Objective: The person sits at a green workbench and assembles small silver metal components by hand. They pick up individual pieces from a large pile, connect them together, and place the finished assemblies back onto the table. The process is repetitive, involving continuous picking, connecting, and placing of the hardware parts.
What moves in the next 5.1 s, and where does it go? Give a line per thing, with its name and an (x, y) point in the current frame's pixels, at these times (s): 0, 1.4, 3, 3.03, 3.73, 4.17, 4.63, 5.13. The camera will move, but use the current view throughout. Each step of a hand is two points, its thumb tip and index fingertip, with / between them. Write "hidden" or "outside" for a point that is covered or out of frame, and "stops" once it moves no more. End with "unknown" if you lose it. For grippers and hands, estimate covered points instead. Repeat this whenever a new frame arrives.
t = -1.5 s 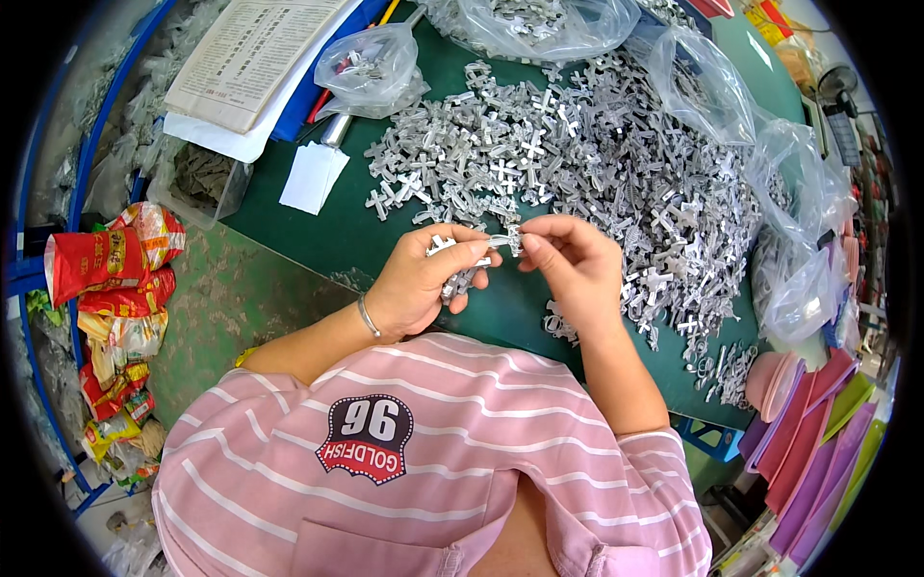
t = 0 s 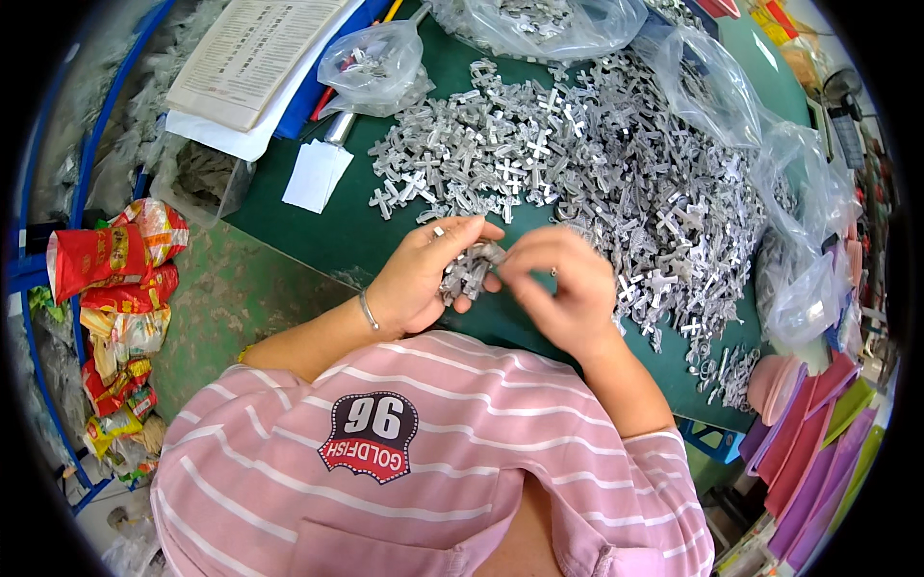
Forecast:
bunch of silver crosses: (466, 271) (454, 242) (470, 237) (476, 233) hidden hidden hidden hidden
silver metal cross: hidden hidden hidden hidden hidden (510, 260) (490, 263) hidden
left hand: (480, 232)/(493, 241) (491, 233)/(492, 214) (484, 250)/(477, 216) (486, 247)/(480, 215) (470, 249)/(476, 231) (492, 261)/(497, 247) (480, 242)/(500, 250) (477, 261)/(480, 248)
right hand: (514, 267)/(518, 261) (550, 200)/(511, 193) (489, 263)/(484, 209) (492, 259)/(487, 209) (542, 239)/(543, 217) (532, 251)/(521, 244) (523, 276)/(518, 262) (513, 273)/(517, 262)

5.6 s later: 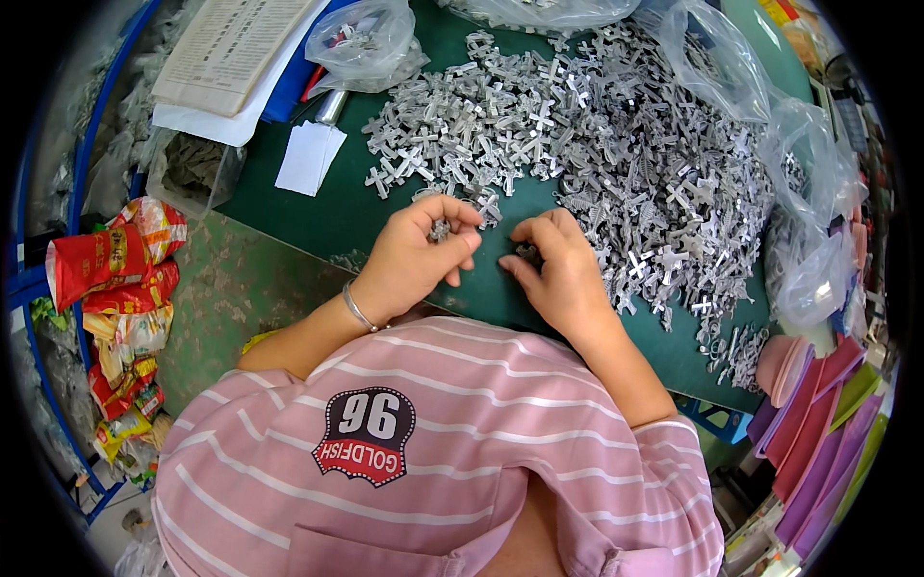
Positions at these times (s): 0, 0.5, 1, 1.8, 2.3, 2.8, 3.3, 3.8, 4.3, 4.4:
bunch of silver crosses: (439, 231) (449, 236) (443, 260) (448, 242) (450, 251) (436, 249) (443, 244) (447, 255) stops
silver metal cross: (525, 252) (508, 238) hidden hidden hidden hidden hidden hidden hidden hidden
silver metal cross: hidden hidden hidden (499, 226) (461, 232) hidden hidden hidden hidden hidden
silver metal cross: hidden hidden hidden hidden hidden (491, 215) (496, 234) (505, 227) (506, 224) (470, 251)
left hand: (475, 240)/(479, 223) (485, 241)/(491, 236) (461, 216)/(476, 229) (479, 230)/(484, 221) (459, 212)/(478, 223) (464, 221)/(474, 215) (475, 222)/(479, 214) (479, 229)/(486, 232) (476, 224)/(488, 227) (468, 216)/(485, 221)
right hand: (514, 259)/(523, 240) (539, 224)/(525, 221) (500, 243)/(503, 227) (521, 217)/(509, 209) (508, 233)/(504, 223) (513, 215)/(506, 205) (517, 241)/(511, 224) (529, 225)/(526, 206) (524, 231)/(527, 218) (505, 251)/(508, 240)

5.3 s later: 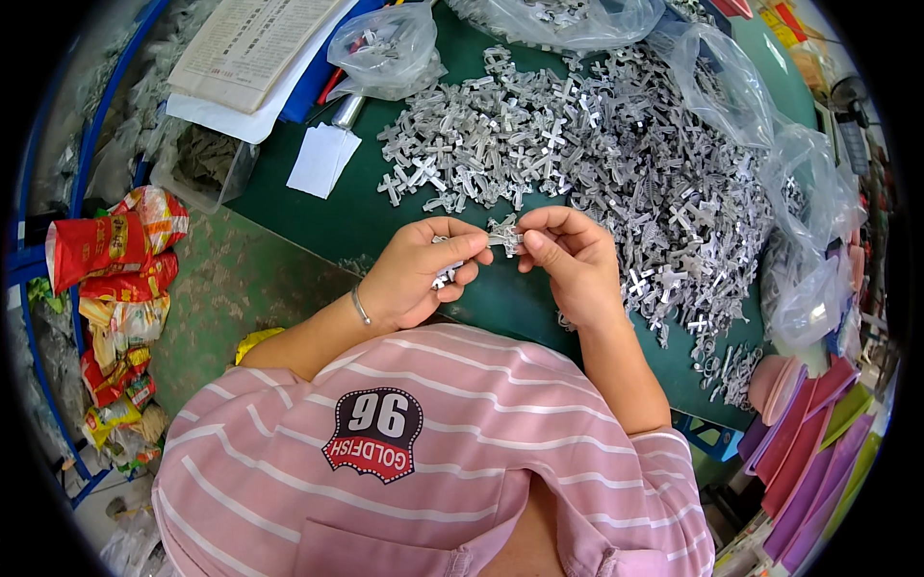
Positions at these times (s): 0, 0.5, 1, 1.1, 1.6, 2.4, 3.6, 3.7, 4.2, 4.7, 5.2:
bunch of silver crosses: (446, 270) (447, 273) (431, 261) (434, 258) (451, 261) (439, 258) (445, 250) (443, 249) (456, 258) (465, 274) (465, 256)
silver metal cross: hidden hidden hidden hidden hidden hidden hidden hidden hidden (525, 169) (514, 230)
left hand: (477, 237)/(481, 241) (478, 243)/(487, 248) (455, 219)/(466, 224) (458, 219)/(465, 219) (480, 239)/(486, 239) (467, 234)/(469, 231) (471, 233)/(475, 228) (471, 233)/(475, 227) (489, 244)/(493, 247) (490, 238)/(496, 249) (491, 234)/(495, 232)
right hand: (530, 232)/(524, 221) (534, 230)/(533, 220) (518, 235)/(518, 216) (510, 247)/(512, 223) (524, 238)/(514, 230) (511, 214)/(506, 199) (504, 254)/(506, 224) (509, 255)/(508, 223) (519, 258)/(539, 215) (547, 196)/(535, 175) (526, 232)/(520, 222)

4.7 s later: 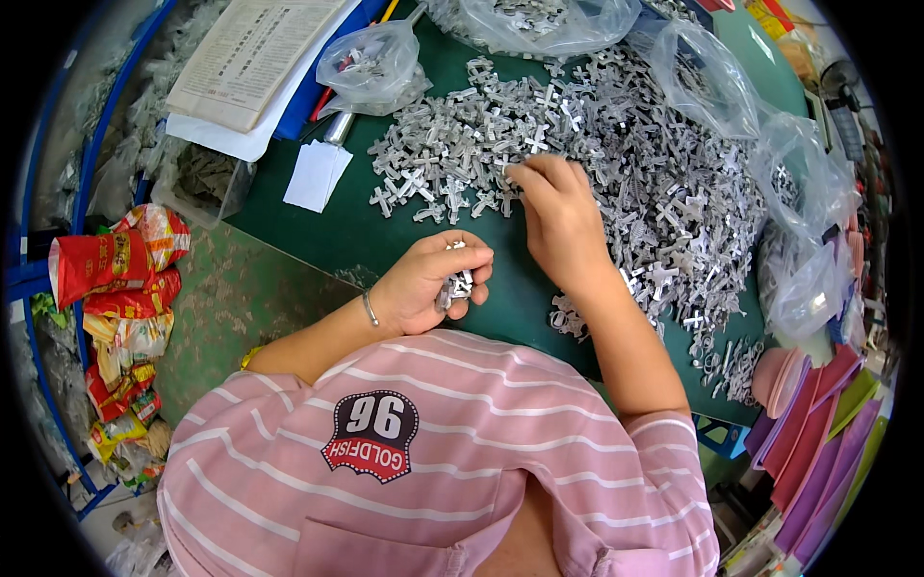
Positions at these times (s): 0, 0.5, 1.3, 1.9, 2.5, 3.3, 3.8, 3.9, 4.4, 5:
silver metal cross: (510, 176) (501, 235) (474, 265) hidden hidden hidden hidden hidden hidden hidden
silver metal cross: hidden hidden hidden (505, 226) (470, 260) hidden hidden hidden hidden hidden
right hand: (533, 201)/(520, 181) (514, 236)/(508, 228) (505, 264)/(500, 250) (521, 241)/(526, 223) (515, 275)/(502, 265) (513, 251)/(529, 221) unknown

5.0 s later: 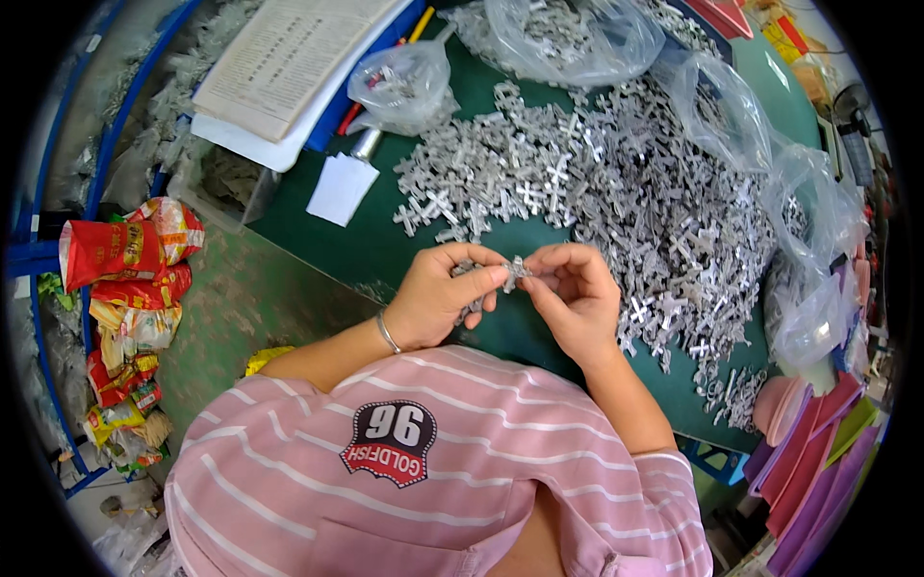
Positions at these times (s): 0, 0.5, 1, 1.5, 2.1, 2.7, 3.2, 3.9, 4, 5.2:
bunch of silver crosses: (468, 288) (369, 112) hidden hidden hidden hidden hidden hidden hidden hidden
small cluster of silver crosses: hidden hidden (486, 183) (438, 187) (514, 238) (523, 257) (531, 272) hidden hidden hidden
left hand: (499, 269)/(503, 269) (418, 97)/(419, 91) (556, 229)/(559, 224) (452, 190)/(436, 156) (512, 256)/(518, 235) (532, 260)/(541, 253) (506, 253)/(509, 251) (533, 290)/(538, 283) stops
right hand: (530, 283)/(545, 257) (554, 249)/(537, 241) (728, 237)/(720, 230) (711, 152)/(714, 137) (570, 193)/(571, 186) (580, 264)/(572, 260) (558, 288)/(565, 258) (577, 285)/(572, 268) (577, 285)/(572, 268) (567, 313)/(584, 305)

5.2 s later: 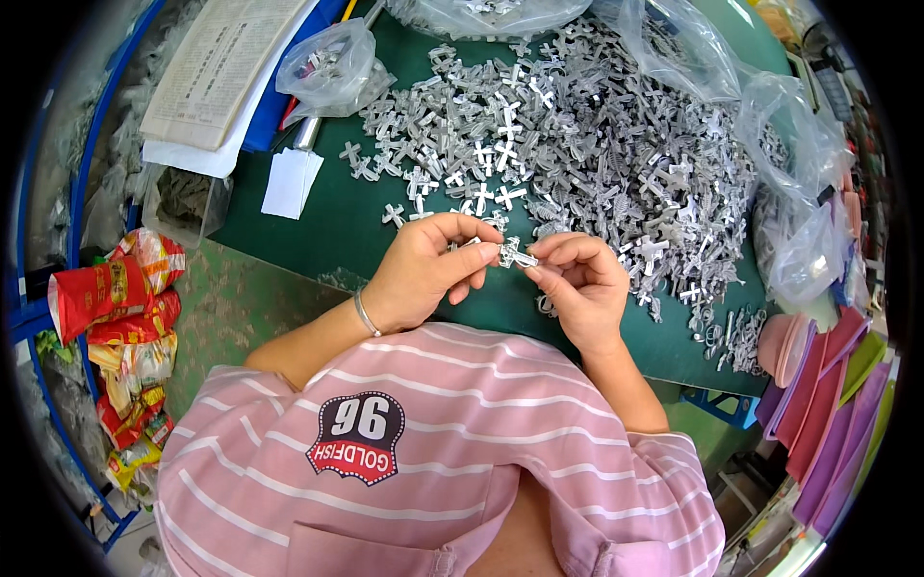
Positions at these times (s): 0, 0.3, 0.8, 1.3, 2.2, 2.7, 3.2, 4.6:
bunch of silver crosses: (462, 245) (457, 245) (274, 104) (439, 241) (441, 266) (440, 271) (439, 229) (435, 229)
left hand: (489, 250)/(497, 244) (486, 249)/(491, 241) (313, 82)/(316, 72) (474, 241)/(477, 217) (453, 223)/(475, 237) (458, 224)/(484, 235) (463, 229)/(473, 224) (462, 229)/(468, 230)
right hand: (536, 271)/(552, 260) (535, 270)/(547, 255) (543, 242)/(543, 234) (515, 238)/(518, 228) (506, 257)/(506, 249) (486, 242)/(487, 224) (496, 237)/(489, 220) (503, 240)/(498, 222)

